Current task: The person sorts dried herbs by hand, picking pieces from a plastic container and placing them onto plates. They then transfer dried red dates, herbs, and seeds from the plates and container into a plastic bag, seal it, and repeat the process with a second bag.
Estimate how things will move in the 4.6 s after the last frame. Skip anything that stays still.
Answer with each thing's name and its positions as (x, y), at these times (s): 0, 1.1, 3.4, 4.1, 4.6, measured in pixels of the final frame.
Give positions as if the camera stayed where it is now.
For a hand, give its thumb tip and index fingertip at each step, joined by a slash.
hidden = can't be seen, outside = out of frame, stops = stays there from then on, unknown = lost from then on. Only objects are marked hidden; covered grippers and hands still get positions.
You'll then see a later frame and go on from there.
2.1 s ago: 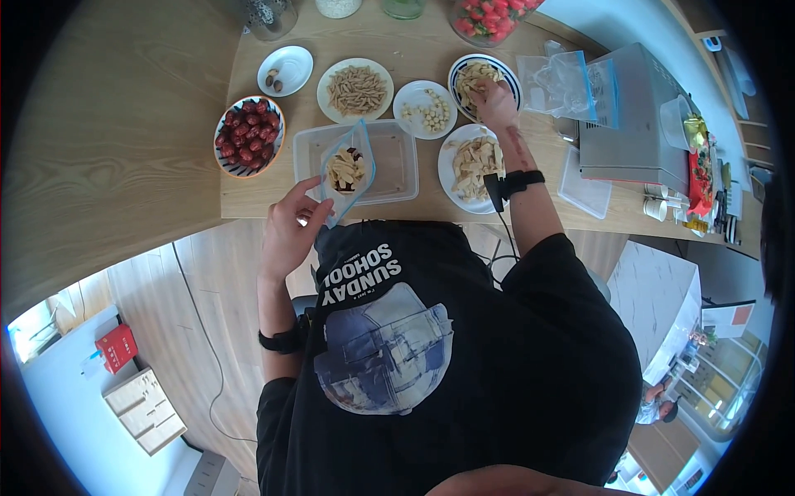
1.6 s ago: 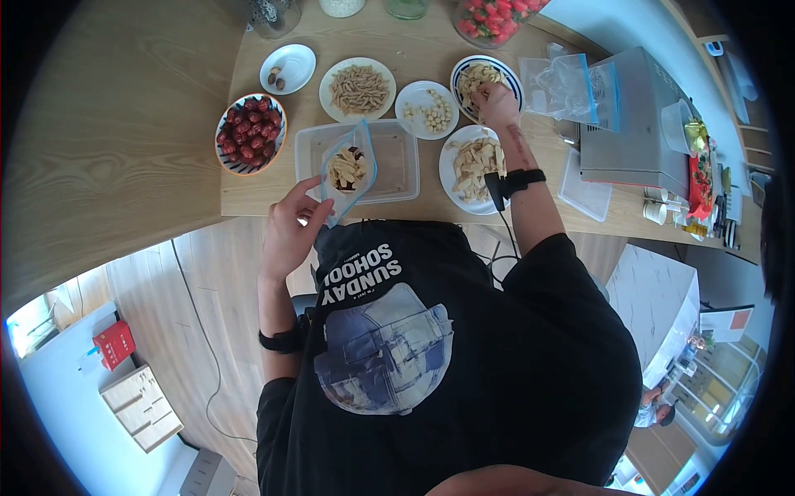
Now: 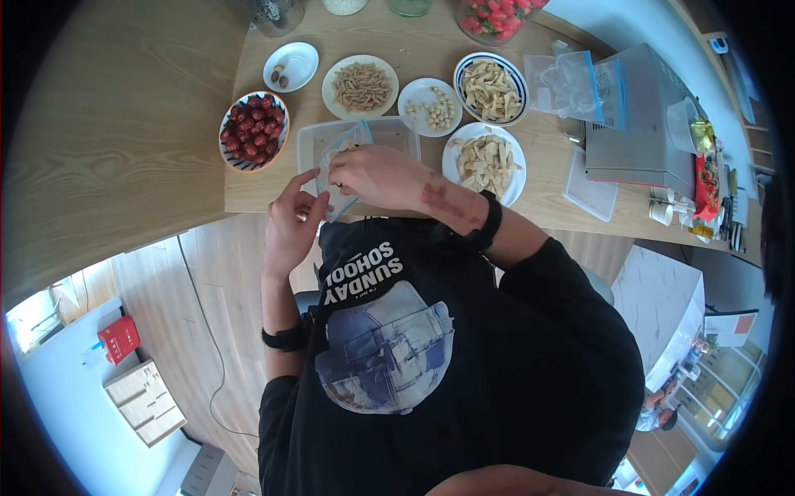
clear zip bag with blue seal: (342, 161) hidden (345, 171) (346, 177) (343, 177)
pinch of pale round seeds: hidden (422, 108) (426, 114) (341, 150) hidden
right hand: (345, 187)/(344, 186) (425, 116)/(429, 102) (427, 121)/(425, 115) (346, 154)/(337, 145) (350, 158)/(347, 154)

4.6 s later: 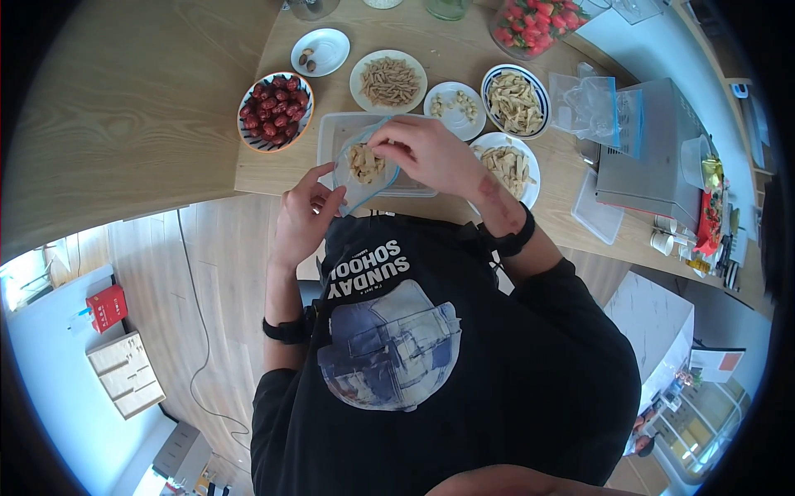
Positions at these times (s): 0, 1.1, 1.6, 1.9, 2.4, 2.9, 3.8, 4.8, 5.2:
clear zip bag with blue seal: (365, 169) (361, 152) (425, 190) (572, 167) (593, 196) stops
clear zip bag with blue seal: hidden hidden hidden hidden hidden (586, 104) (366, 146) (373, 177) (390, 166)
left hand: (341, 191)/(335, 169) (277, 181)/(281, 177) (343, 126)/(350, 128) (383, 101)/(387, 107) (421, 120)/(421, 119) (347, 150)/(349, 142) (337, 131)/(337, 136) (293, 185)/(276, 189) (333, 180)/(317, 186)
right hand: (381, 150)/(377, 145) (408, 122)/(407, 111) (493, 195)/(496, 188) (610, 192)/(608, 187) (626, 228)/(636, 228) (568, 120)/(577, 120) (370, 206)/(361, 199) (333, 189)/(312, 152) (438, 180)/(421, 148)

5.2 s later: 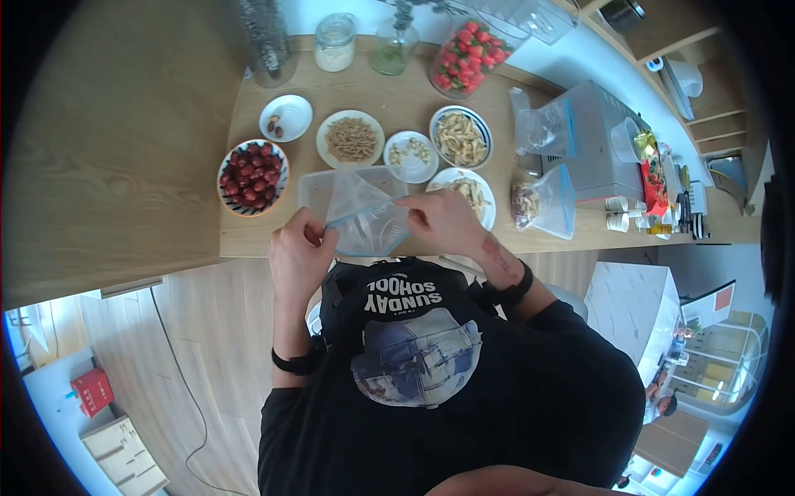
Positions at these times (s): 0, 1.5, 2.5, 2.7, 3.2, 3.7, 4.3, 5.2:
clear zip bag with blue seal: (364, 215) (366, 213) (355, 217) (346, 216) (346, 215) (366, 195) (353, 222) (347, 214)
handful of pale dried root slices: hidden (454, 200) (457, 197) (459, 193) (438, 176) (361, 195) (344, 217) (334, 217)
left hand: (330, 229)/(317, 235) (367, 210)/(359, 214) (327, 226)/(318, 217) (319, 227)/(311, 219) (319, 222)/(313, 202) (354, 211)/(348, 173) (328, 230)/(329, 189) (320, 220)/(318, 184)
right hand: (414, 215)/(396, 191) (454, 205)/(458, 188) (460, 198)/(461, 191) (461, 196)/(462, 190) (437, 175)/(435, 167) (362, 210)/(363, 196) (441, 204)/(452, 179) (445, 200)/(451, 188)

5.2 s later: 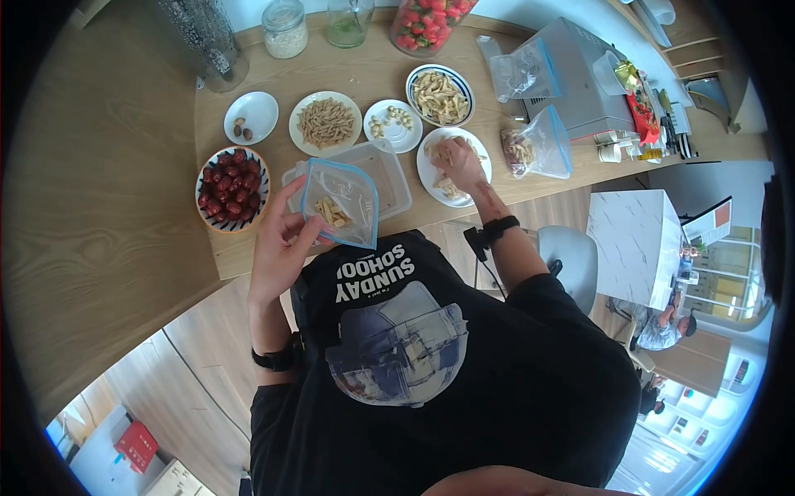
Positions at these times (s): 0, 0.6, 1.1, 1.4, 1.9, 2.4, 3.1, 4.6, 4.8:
clear zip bag with blue seal: (340, 202) (337, 202) (336, 204) (329, 209) (330, 195) (333, 206) (359, 212) (359, 220) (362, 218)
handful of pale dried root slices: (441, 153) (440, 149) (440, 149) (445, 145) (328, 207) (329, 208) hidden hidden hidden
left hand: (318, 219)/(306, 179) (315, 219)/(305, 181) (316, 227)/(285, 175) (313, 234)/(270, 180) (329, 220)/(293, 175) (313, 217)/(295, 198) (320, 229)/(317, 238) stops
right hand: (438, 163)/(441, 149) (437, 151)/(443, 145) (437, 153)/(442, 143) (442, 150)/(444, 141) (338, 215)/(330, 199) (361, 189)/(357, 164) (382, 132)/(381, 111) (374, 117)/(377, 114) (373, 118)/(377, 114)

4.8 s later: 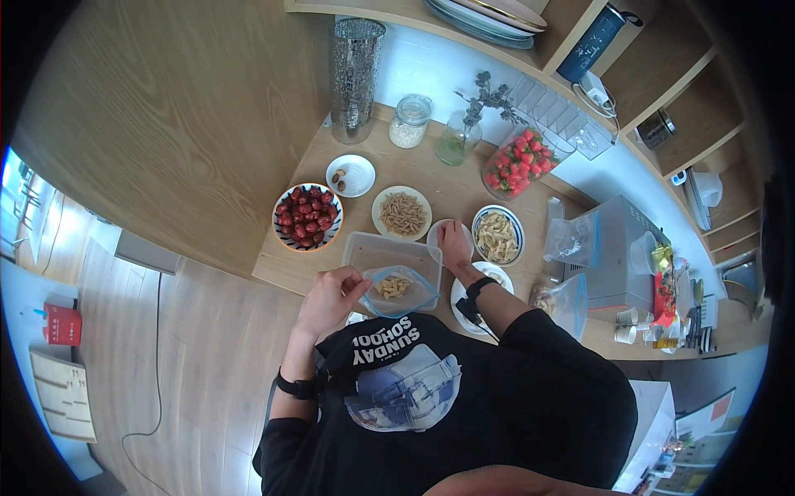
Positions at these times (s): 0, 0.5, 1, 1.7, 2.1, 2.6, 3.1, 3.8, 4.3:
handful of pale round seeds: hidden hidden hidden hidden hidden hidden (445, 235) (433, 266) (423, 284)
left hand: (367, 283)/(359, 287) (370, 284)/(363, 287) (368, 284)/(361, 287) (374, 275)/(366, 278) (370, 276)/(362, 278) (366, 281)/(359, 284) (372, 287)/(365, 290) (380, 272)/(371, 275) (384, 263)/(375, 269)
right hand: (440, 229)/(444, 227) (438, 229)/(443, 228) (439, 228)/(443, 232) (453, 226)/(456, 236) (445, 228)/(453, 230) (446, 227)/(454, 228) (440, 228)/(448, 233) (407, 244)/(399, 256) (408, 272)/(402, 267)

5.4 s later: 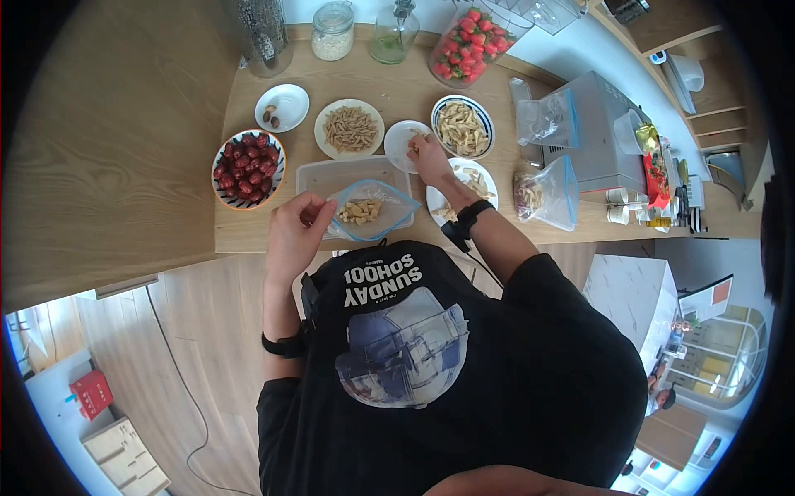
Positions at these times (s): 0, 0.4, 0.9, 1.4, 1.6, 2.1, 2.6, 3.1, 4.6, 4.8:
clear zip bag with blue seal: (370, 210) (370, 209) (368, 213) (364, 213) (350, 215) (353, 216) (357, 218) (374, 215) (380, 203) (374, 202)
pinch of pale round seeds: (415, 140) (415, 142) (418, 146) (396, 156) (353, 213) hidden hidden hidden hidden hidden
handful of yellowish dried herb strips: hidden hidden hidden hidden hidden (457, 126) (460, 124) (460, 127) (407, 169) (372, 198)
left hand: (332, 205)/(326, 215) (332, 204)/(325, 213) (330, 202)/(321, 210) (325, 200)/(319, 208) (329, 197)/(321, 206) (315, 206)/(310, 211) (316, 212)/(313, 216) (335, 217)/(331, 223) (344, 193)/(342, 194) (341, 190)/(340, 193)
right hand: (409, 154)/(412, 145) (410, 149)/(413, 145) (414, 151)/(415, 150) (395, 165)/(388, 161) (366, 218)/(358, 205) (451, 136)/(461, 119) (452, 133)/(457, 116) (455, 140)/(459, 123) (422, 168)/(406, 156) (379, 204)/(366, 192)

